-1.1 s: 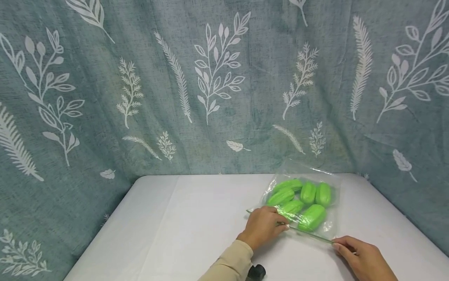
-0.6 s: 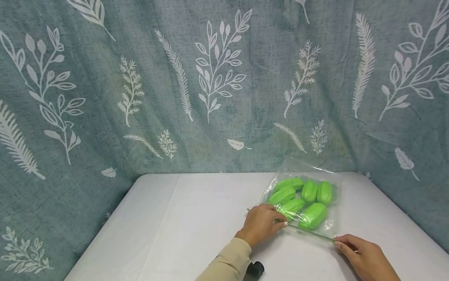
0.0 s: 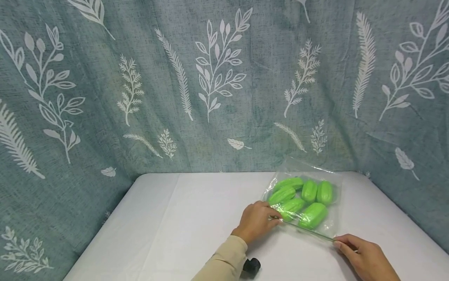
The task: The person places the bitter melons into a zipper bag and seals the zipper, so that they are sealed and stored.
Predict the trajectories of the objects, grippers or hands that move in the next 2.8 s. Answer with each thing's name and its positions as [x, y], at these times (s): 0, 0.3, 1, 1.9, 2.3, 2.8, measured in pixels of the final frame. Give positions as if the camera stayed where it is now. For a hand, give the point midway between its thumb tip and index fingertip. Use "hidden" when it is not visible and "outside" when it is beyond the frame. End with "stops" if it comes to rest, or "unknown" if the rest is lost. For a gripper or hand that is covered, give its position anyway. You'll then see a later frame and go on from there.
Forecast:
left hand: [285, 217] [281, 215] [271, 212] [265, 210] [262, 210] [261, 209]

